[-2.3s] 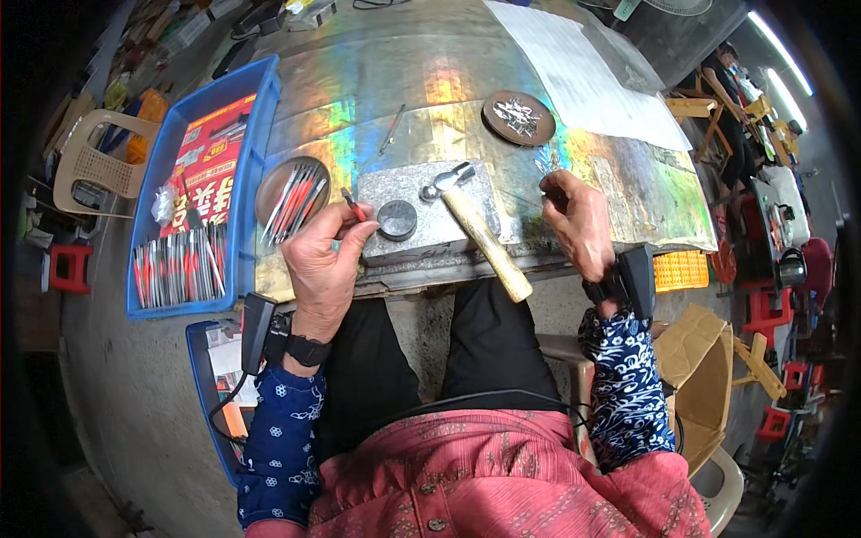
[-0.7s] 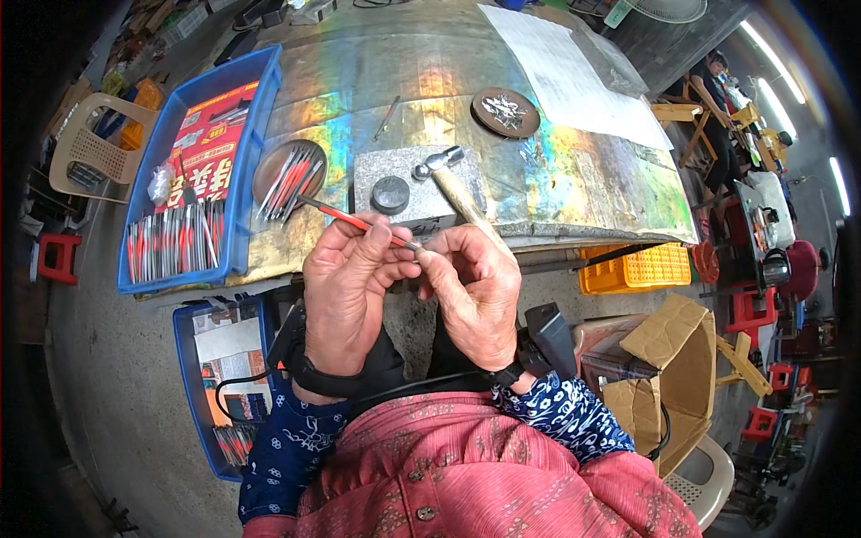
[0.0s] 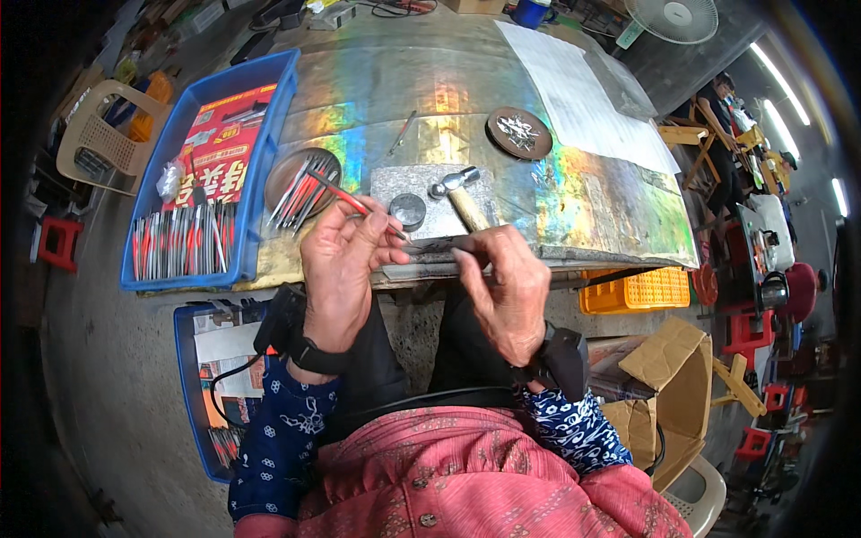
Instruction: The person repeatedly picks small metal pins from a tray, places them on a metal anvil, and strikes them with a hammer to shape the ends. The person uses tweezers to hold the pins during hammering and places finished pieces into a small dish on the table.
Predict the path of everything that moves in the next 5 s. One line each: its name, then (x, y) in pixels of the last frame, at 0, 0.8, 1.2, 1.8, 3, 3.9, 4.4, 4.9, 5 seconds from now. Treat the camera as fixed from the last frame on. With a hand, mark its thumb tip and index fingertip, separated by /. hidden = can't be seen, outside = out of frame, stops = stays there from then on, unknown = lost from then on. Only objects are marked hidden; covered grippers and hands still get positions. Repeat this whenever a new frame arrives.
ball-peen hammer with wooden handle: (468, 211) (470, 212) (469, 213) (469, 213) (483, 175) (486, 173) (502, 191) (476, 208) (472, 210)
red and black tweezers: (357, 204) (373, 181) hidden hidden (414, 190) (415, 194) (353, 171) (292, 194) (284, 191)
left hand: (376, 210)/(379, 205) (391, 191)/(389, 184) unknown
right hand: (463, 253)/(470, 243) (485, 262)/(495, 222) (485, 262)/(494, 223) (486, 261)/(495, 222) (535, 241)/(542, 181) (529, 234)/(524, 185) (532, 234)/(536, 201) (502, 257)/(502, 215) (494, 255)/(497, 217)

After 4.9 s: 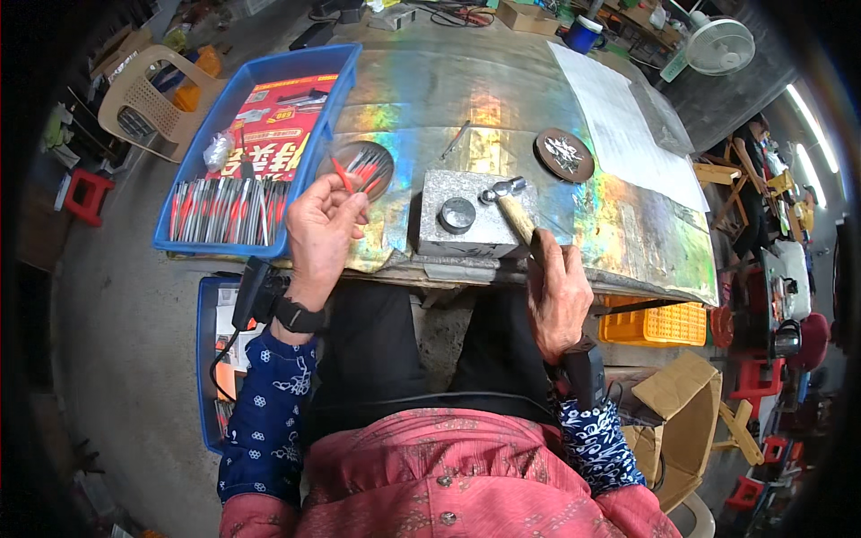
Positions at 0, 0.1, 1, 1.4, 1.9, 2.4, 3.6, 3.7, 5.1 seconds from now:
red and black tweezers: hidden hidden hidden hidden (238, 175) (299, 174) (417, 189) (416, 191) (425, 224)
left hand: (363, 195)/(361, 184) (348, 197)/(344, 181) (290, 190)/(289, 185) (260, 218)/(247, 218) (244, 194)/(238, 194) (308, 183)/(309, 167) (427, 200)/(428, 192) (427, 201)/(427, 193) (435, 232)/(444, 222)
right hand: (537, 271)/(543, 230) (530, 268)/(538, 232) (524, 269)/(540, 227) (520, 267)/(536, 228) (576, 236)/(582, 227) (577, 228)/(575, 208) (563, 221)/(571, 223) (567, 222)/(574, 223) (485, 270)/(486, 265)

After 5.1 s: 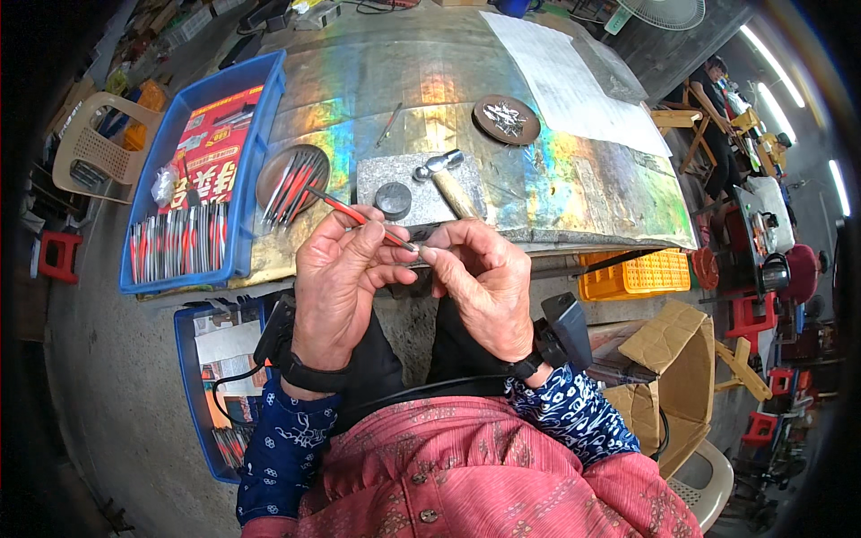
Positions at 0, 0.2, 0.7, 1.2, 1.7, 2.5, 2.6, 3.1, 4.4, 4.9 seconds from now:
ball-peen hammer with wooden handle: (456, 198) (456, 198) (456, 198) (454, 197) (454, 197) (481, 154) (466, 147) (455, 153) (462, 193) (454, 198)
red and black tweezers: (358, 217) (357, 217) (349, 213) (353, 168) (358, 170) (398, 179) (400, 179) (401, 180) (280, 190) (283, 183)
left hand: (368, 224)/(377, 211) (372, 227)/(376, 211) (368, 217)/(368, 206) (374, 182)/(373, 171) (377, 183)/(374, 174) (395, 192)/(391, 181) (395, 194)/(390, 183) (397, 195)/(391, 182) (275, 205)/(272, 192) (280, 207)/(280, 204)
right hand: (428, 252)/(429, 247) (425, 251)/(428, 252) (424, 252)/(434, 245) (474, 246)/(483, 208) (474, 247)/(481, 205) (527, 223)/(531, 176) (524, 220)/(523, 166) (517, 211)/(508, 163) (504, 238)/(498, 197) (482, 243)/(485, 204)

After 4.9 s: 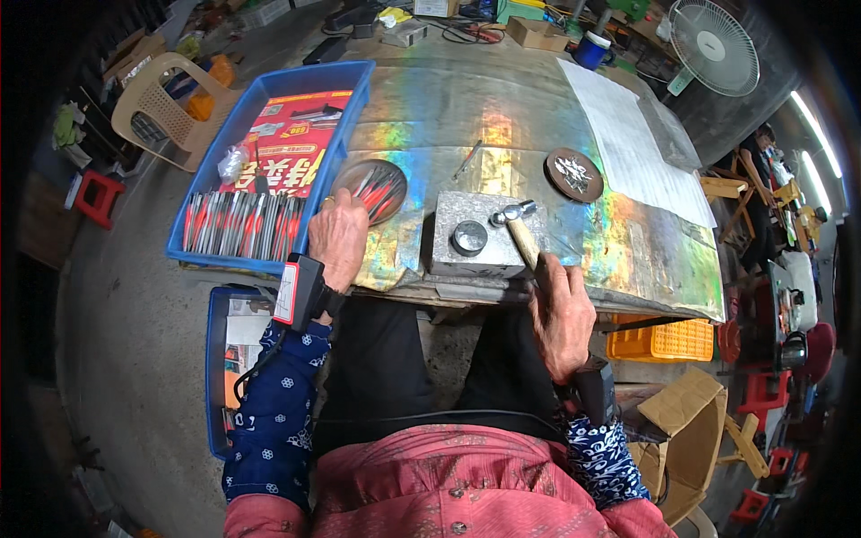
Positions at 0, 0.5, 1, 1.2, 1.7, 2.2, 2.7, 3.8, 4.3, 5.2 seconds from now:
red and black tweezers: hidden hidden hidden hidden (253, 187) (408, 213) (432, 217) (438, 251) (436, 251) (431, 251)
left hand: (349, 215)/(350, 212) (280, 216)/(278, 191) (290, 221)/(291, 189) (278, 222)/(276, 190) (264, 206)/(259, 203) (407, 204)/(409, 199) (437, 232)/(435, 221) (450, 262)/(457, 248) stops
right hand: (537, 289)/(547, 254) (538, 289)/(550, 253) (535, 290)/(549, 255) (541, 286)/(557, 261) (572, 264)/(576, 258) (565, 246)/(569, 250) (576, 260)/(580, 253) (495, 297)/(495, 290) (491, 295)/(494, 292) (483, 292)/(488, 292)

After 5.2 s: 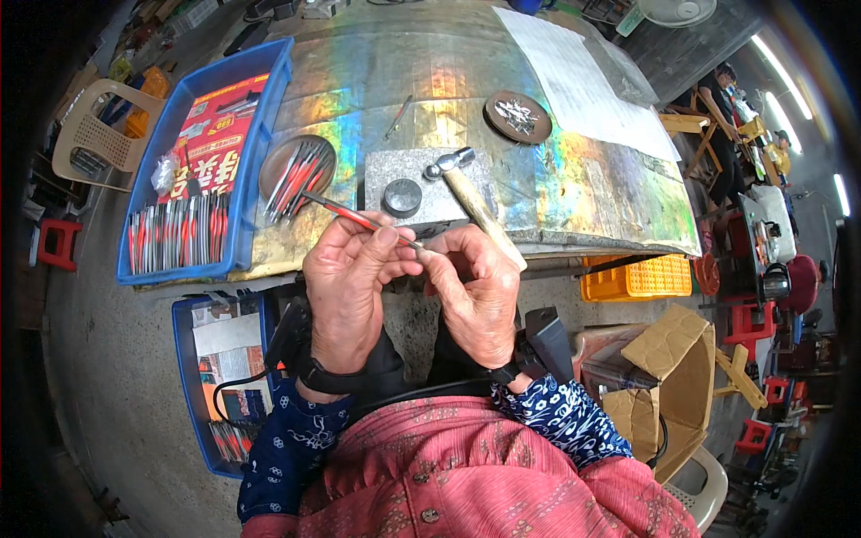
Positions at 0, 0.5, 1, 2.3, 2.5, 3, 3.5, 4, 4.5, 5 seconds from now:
ball-peen hammer with wooden handle: (472, 204) (466, 194) (467, 196) (475, 163) (486, 149) (504, 159) (492, 188) (471, 194) stops
red and black tweezers: (361, 219) (354, 172) (371, 164) (409, 180) (410, 178) (409, 178) (284, 182) (286, 172) hidden hidden
bunch of red and black tweezers: (296, 180) (296, 180) (296, 180) (296, 180) (296, 180) (296, 180) (296, 180) (296, 180) (304, 166) (308, 160)
left hand: (385, 228)/(386, 218) (374, 180)/(373, 171) (392, 180)/(389, 173) (410, 196)/(402, 181) (410, 194)/(402, 178) (408, 191)/(401, 177) (292, 197)/(286, 177) (286, 201)/(290, 197) (309, 194)/(294, 166) (307, 181)/(296, 172)
right hand: (427, 255)/(432, 254) (483, 238)/(491, 211) (488, 251)/(496, 205) (526, 233)/(520, 182) (548, 228)/(542, 180) (545, 224)/(544, 184) (529, 231)/(524, 197) (491, 241)/(497, 203) (487, 244)/(495, 202) (488, 248)/(495, 204)

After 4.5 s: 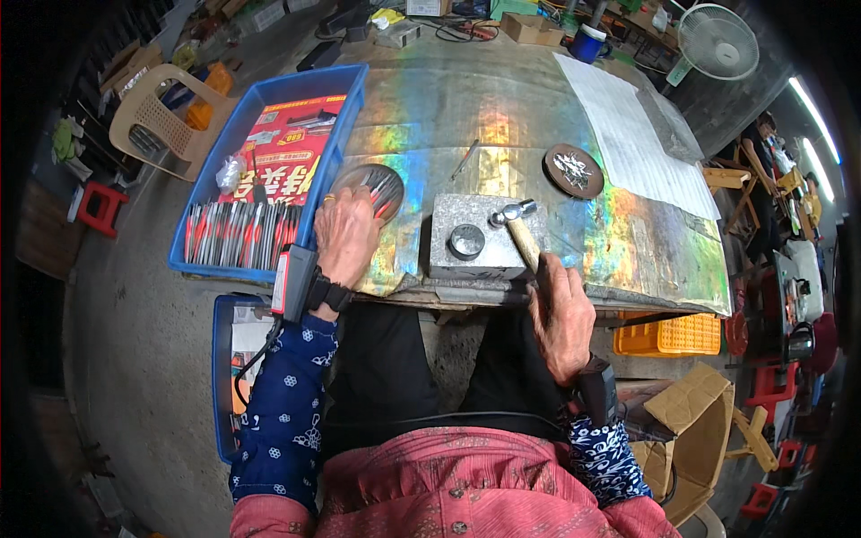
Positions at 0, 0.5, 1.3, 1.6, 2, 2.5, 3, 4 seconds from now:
ball-peen hammer with wooden handle: (525, 243) (524, 244) (523, 244) (525, 244) (525, 244) (525, 242) (538, 239) (545, 220)
bunch of red and black tweezers: (373, 194) (377, 187) (372, 172) (355, 166) (357, 178) (361, 177) (197, 308) (251, 432)
left hand: (373, 220)/(362, 191) (371, 207)/(362, 197) (374, 186)/(362, 175) (373, 169)/(360, 162) (377, 175)/(362, 163) (382, 168)/(366, 165) (217, 249)/(219, 252) (257, 424)/(244, 421)
right hand: (535, 291)/(547, 254) (535, 295)/(547, 255) (533, 296)/(546, 256) (531, 294)/(548, 251) (533, 294)/(548, 249) (532, 291)/(549, 247) (541, 278)/(556, 240) (552, 255)/(561, 223)

